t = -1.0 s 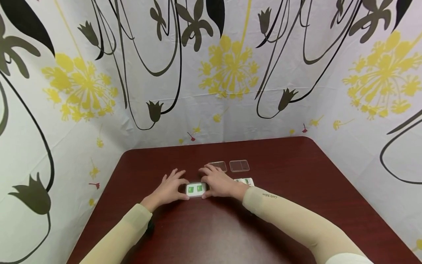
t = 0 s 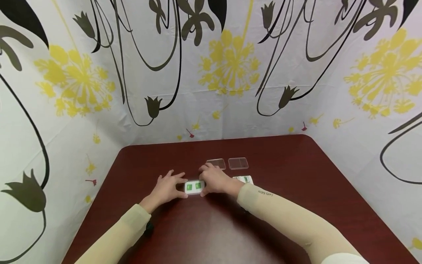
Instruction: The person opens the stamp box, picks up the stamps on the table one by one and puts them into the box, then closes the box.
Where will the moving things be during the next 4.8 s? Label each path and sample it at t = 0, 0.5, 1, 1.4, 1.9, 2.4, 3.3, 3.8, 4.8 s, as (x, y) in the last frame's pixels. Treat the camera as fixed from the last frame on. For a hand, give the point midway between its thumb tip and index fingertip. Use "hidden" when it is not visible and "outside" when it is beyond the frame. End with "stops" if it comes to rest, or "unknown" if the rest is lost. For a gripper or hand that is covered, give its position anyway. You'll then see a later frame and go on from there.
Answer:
left hand: (192, 188) (193, 186) (198, 181) (202, 178) (207, 170) (211, 165) stops
right hand: (204, 189) (203, 186) (207, 182) (215, 180) (223, 173) (228, 165) stops

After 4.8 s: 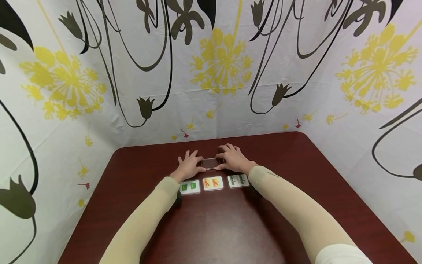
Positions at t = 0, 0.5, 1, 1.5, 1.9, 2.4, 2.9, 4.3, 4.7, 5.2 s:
clear plastic lid: (210, 164) (210, 163) (211, 167) (212, 173) (212, 181) stops
left hand: (208, 164) (209, 164) (209, 168) (209, 175) (210, 182) (210, 184) (210, 185) (211, 184) (211, 180) (217, 168)
right hand: (220, 163) (221, 163) (222, 167) (223, 174) (224, 181) (223, 183) (223, 184) (223, 183) (222, 181) (230, 168)

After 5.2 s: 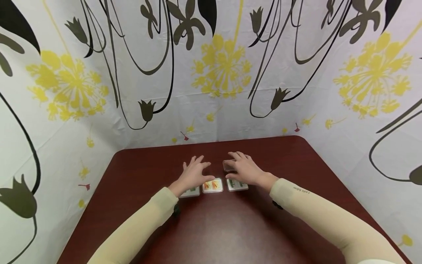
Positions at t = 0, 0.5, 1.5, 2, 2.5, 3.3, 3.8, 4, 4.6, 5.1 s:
clear plastic lid: (231, 165) (231, 165) (232, 165) (232, 165) (232, 165) (233, 163) (234, 168) (235, 171) (236, 181) (237, 183)
left hand: (217, 170) (226, 161) (230, 164) (230, 166) (231, 165) (231, 164) (232, 168) (233, 171) (234, 180) (235, 184)
right hand: (230, 170) (238, 164) (242, 164) (242, 165) (241, 165) (243, 164) (245, 168) (245, 171) (247, 180) (247, 183)

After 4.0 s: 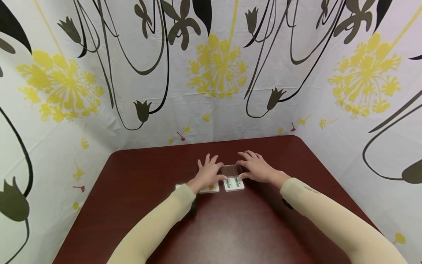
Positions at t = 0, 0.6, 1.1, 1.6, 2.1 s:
clear plastic lid: (231, 171) (233, 181) stops
left hand: (229, 171) (230, 180) (232, 184) stops
right hand: (242, 171) (243, 180) (244, 183) stops

